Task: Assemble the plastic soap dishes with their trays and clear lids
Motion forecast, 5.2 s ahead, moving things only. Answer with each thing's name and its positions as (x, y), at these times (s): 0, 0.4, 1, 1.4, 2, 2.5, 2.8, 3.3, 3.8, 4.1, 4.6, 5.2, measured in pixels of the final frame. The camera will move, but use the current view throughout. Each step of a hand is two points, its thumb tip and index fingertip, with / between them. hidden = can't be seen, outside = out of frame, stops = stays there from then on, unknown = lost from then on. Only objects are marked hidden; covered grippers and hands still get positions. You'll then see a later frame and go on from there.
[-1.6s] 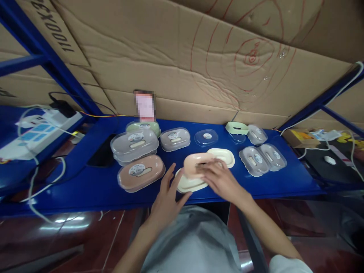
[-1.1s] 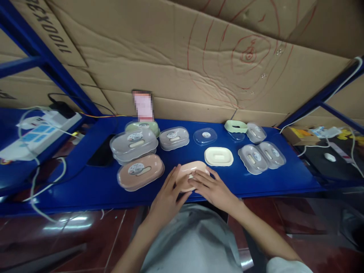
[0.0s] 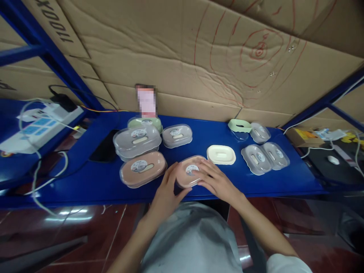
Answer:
small peach soap tray: (191, 172) (193, 173) (192, 166) (196, 132) stops
small green soap tray: (240, 126) (240, 126) (240, 126) (240, 126) (232, 131) (199, 157) (220, 145) (194, 168) (194, 172) (194, 173) (193, 175) (203, 164)
small cream soap dish base: (221, 155) (221, 155) (221, 155) (225, 156) (193, 173) (194, 183) (194, 174) (194, 174) (194, 173) (194, 174) hidden hidden
small clear lid with sticker: (192, 170) (194, 170) (194, 162) (196, 128) stops
small clear lid with sticker: (241, 136) (241, 136) (241, 136) (241, 136) (241, 136) (241, 136) (241, 136) (241, 136) (221, 146) (206, 160) (194, 171) (205, 161)
left hand: (187, 186)/(181, 165) (187, 186)/(182, 164) (184, 183)/(182, 164) (188, 187)/(190, 171) (190, 190)/(196, 179) (190, 195)/(195, 189) (187, 188)/(192, 179) (187, 187)/(195, 174) (187, 187)/(192, 178) (187, 185)/(187, 168) (185, 186)/(182, 167) (184, 185)/(183, 168)
right hand: (200, 183)/(192, 172) (202, 184)/(195, 172) (200, 174)/(193, 162) (214, 167)/(217, 151) (229, 137)/(225, 134) (192, 165)/(188, 160) (221, 157)/(215, 149) (197, 189)/(187, 182) (217, 152)/(222, 140) (212, 174)/(208, 158) (196, 189)/(189, 174) (207, 173)/(202, 159)

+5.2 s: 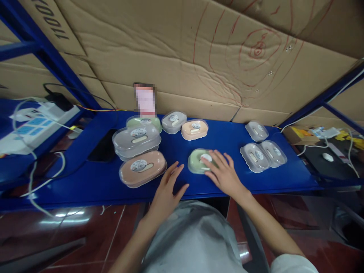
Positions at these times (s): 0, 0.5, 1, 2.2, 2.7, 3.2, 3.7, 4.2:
small peach soap tray: (195, 130) (195, 130) (195, 130) (205, 132) (229, 123) stops
small green soap tray: (202, 162) (237, 128) (237, 128) (230, 128) (243, 133) stops
small cream soap dish base: hidden hidden hidden (224, 143) (223, 140) (242, 150) stops
small clear lid with sticker: (205, 159) (238, 126) (238, 126) (238, 126) (238, 126) (238, 126) (238, 126) hidden
small grey soap tray: (255, 158) (241, 156) (220, 163) (220, 163) (222, 164) (219, 148) (224, 124) (241, 121)
small clear lid with sticker: (257, 155) (242, 153) (219, 136) hidden hidden hidden hidden hidden
small grey soap tray: (174, 122) (174, 122) (174, 122) (174, 122) (174, 122) (174, 122) (174, 122) (186, 121)
small clear lid with sticker: (174, 119) (174, 119) (174, 119) (174, 119) (174, 119) (174, 119) (174, 119) (185, 118)
left hand: (185, 182)/(183, 166) (185, 183)/(187, 171) (199, 166)/(206, 155) (200, 139)/(201, 134) (218, 170)/(222, 157) (210, 148)/(209, 148) (201, 137)/(204, 126) (190, 126)/(188, 120)
right hand: (206, 171)/(201, 157) (237, 160)/(241, 150) (218, 138)/(214, 130) (232, 130)/(226, 125) (226, 138)/(217, 131) (213, 157)/(207, 144) (222, 136)/(214, 128) (200, 152)/(194, 144)

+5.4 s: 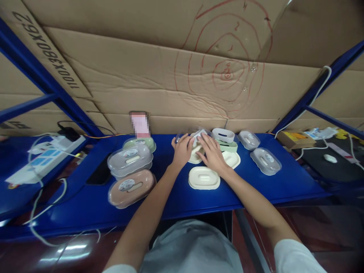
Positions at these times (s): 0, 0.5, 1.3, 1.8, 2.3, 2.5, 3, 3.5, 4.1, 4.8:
small grey soap tray: (195, 139) (187, 134) (174, 134) stops
small clear lid with sticker: (180, 140) (177, 141) (170, 143) stops
small grey soap tray: (266, 161) (266, 161) (266, 161) (255, 158) (208, 134) (209, 135) (209, 135) (206, 134) (209, 140) (204, 149)
small clear lid with sticker: (267, 159) (267, 159) (221, 129) hidden hidden hidden hidden hidden hidden hidden
small cream soap dish base: hidden hidden hidden (250, 160) (240, 161) (240, 161) (240, 161) (240, 161) (240, 161) (253, 159)
small grey soap tray: (249, 140) (249, 140) (249, 140) (249, 140) (249, 140) (245, 137) (244, 138) (242, 138) (221, 128) (218, 131)
small clear lid with sticker: (249, 137) (249, 137) (249, 137) (249, 137) (249, 137) (247, 135) (232, 131) hidden hidden hidden
left hand: (191, 139)/(194, 140) (183, 143)/(189, 133) (199, 145)/(202, 139) (203, 150)/(206, 147) (201, 149)/(203, 143) (207, 154)/(210, 145) (204, 149)/(206, 140) (206, 152)/(207, 142) (206, 153)/(208, 144) (211, 160)/(210, 153)
right hand: (198, 153)/(198, 137) (233, 139)/(234, 134) (221, 136)/(219, 126) (254, 161)/(256, 158) (220, 137)/(218, 130) (241, 135)/(244, 130) (230, 132)/(231, 125) (236, 140)/(240, 139) (230, 134)/(227, 130) (248, 165)/(248, 157)

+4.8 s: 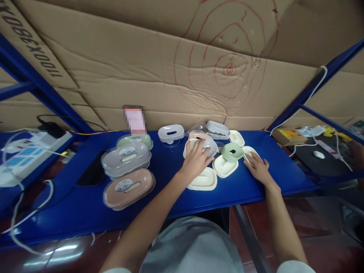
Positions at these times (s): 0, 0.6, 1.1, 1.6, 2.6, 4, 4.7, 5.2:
small cream soap dish base: (202, 179) (190, 178) (198, 183) stops
small grey soap tray: (206, 147) (208, 160) stops
large grey soap tray: (126, 158) (130, 155) (179, 141) (186, 141) (162, 149) stops
large clear lid with sticker: (127, 152) (129, 150) (199, 123) hidden hidden hidden hidden hidden
large peach soap tray: (129, 189) (129, 189) (129, 189) (129, 189) (158, 203) (192, 140) stops
large clear lid with sticker: (125, 185) (125, 185) (125, 185) (125, 185) (157, 199) hidden hidden hidden
large cream soap dish base: hidden hidden hidden hidden hidden (172, 174) (216, 140) (221, 143)
large grey soap tray: (128, 171) (128, 171) (128, 171) (128, 171) (128, 171) (128, 171) (133, 174) (148, 184)
large clear lid with sticker: hidden hidden (126, 159) (126, 159) (126, 159) (126, 159) (131, 172) (135, 155)
left hand: (211, 157)/(210, 151) (136, 164)/(126, 147) (186, 151)/(177, 130) (185, 146)/(184, 142) (158, 211)/(153, 190) (172, 191)/(175, 187) (137, 180)/(128, 169) (148, 158)/(142, 145)
right hand: (245, 162)/(245, 154) (177, 182)/(171, 168) (194, 131)/(190, 120) (190, 150)/(184, 137) (172, 215)/(159, 192) (183, 189)/(176, 181) (221, 150)/(218, 142) (155, 198)/(150, 185)

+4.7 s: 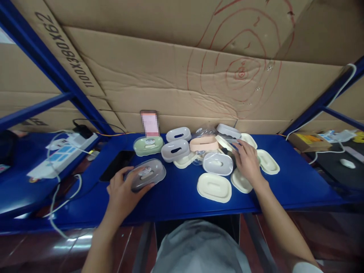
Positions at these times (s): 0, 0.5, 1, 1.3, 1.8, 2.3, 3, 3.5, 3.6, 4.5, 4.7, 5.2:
small green soap tray: (250, 160) (250, 160) (250, 160) (250, 160) (250, 160) (250, 160) (250, 160) (250, 160) (250, 160) (268, 171) (288, 169) (285, 161)
small cream soap dish base: (214, 187) (214, 187) (214, 187) (214, 187) (214, 187) (214, 187) (214, 187) (214, 187) (214, 187) (214, 187) (208, 189) (193, 182)
large cream soap dish base: (226, 144) (236, 150) stops
large grey soap tray: (148, 174) (161, 184) (165, 184) (167, 180) (206, 130) (202, 129) stops
large clear lid with sticker: (146, 172) (150, 156) (185, 133) (179, 134) stops
large cream soap dish base: hidden hidden hidden (166, 196) (175, 174) (209, 123) (229, 127) stops
large green soap tray: (148, 146) (148, 146) (148, 146) (148, 146) (148, 146) (148, 145) (151, 163) (161, 150) (179, 143) (173, 153) stops
large clear lid with sticker: (150, 142) (150, 142) (150, 142) (150, 142) (150, 142) (148, 141) (133, 146) (143, 167) (150, 163) (151, 156) stops
large cream soap dish base: hidden hidden hidden hidden hidden hidden hidden (154, 163) (157, 155) stops
left hand: (150, 180)/(143, 169) (162, 159)/(156, 147) (191, 136)/(191, 129) (158, 192)/(154, 171) (168, 189)/(170, 184) (150, 151)/(151, 140) (126, 156)/(126, 149) (150, 181)/(144, 168) (154, 176)/(150, 163) (189, 189)/(194, 179) (201, 204)/(204, 196) (188, 197)/(189, 187)
right hand: (232, 154)/(228, 147) (166, 199)/(162, 185) (165, 201)/(165, 187) (165, 193)/(166, 183) (199, 146)/(193, 137) (216, 128)/(212, 125) (157, 176)/(150, 167) (166, 163)/(164, 159) (181, 158)/(177, 154) (259, 181)/(260, 172) (275, 171)/(280, 167) (278, 161)/(278, 157)

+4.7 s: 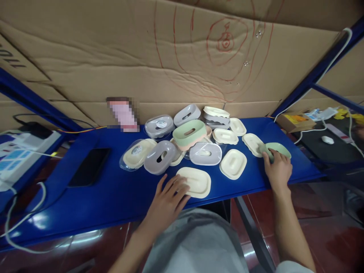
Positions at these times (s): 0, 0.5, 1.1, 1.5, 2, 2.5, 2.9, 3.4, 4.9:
small green soap tray: (276, 152) (273, 143) (271, 140) stops
small cream soap dish base: (193, 183) (178, 177) (172, 178) (174, 187) (176, 188) (177, 188) (178, 189) (176, 194) hidden
small grey soap tray: (205, 153) (205, 153) (201, 154) (184, 172) (173, 186) (173, 181) (175, 189) (172, 195) (171, 194)
clear lid with sticker: hidden hidden hidden (164, 162) (164, 162) (164, 162) (164, 162) (170, 166) (173, 190)
left hand: (189, 197)/(193, 188) (175, 191)/(176, 181) (172, 190)/(172, 183) (176, 198)/(172, 178) (172, 198)/(173, 184) (171, 199)/(171, 184) (173, 202)/(172, 188) (170, 209)/(170, 196) (172, 207)/(163, 183)
right hand: (263, 154)/(268, 150) (266, 144)/(266, 140) (213, 164)/(208, 151) (190, 185)/(183, 176) (175, 202)/(168, 194) (176, 203)/(170, 191) (209, 169)/(202, 156) (183, 169)/(175, 164) (181, 211)/(167, 201)

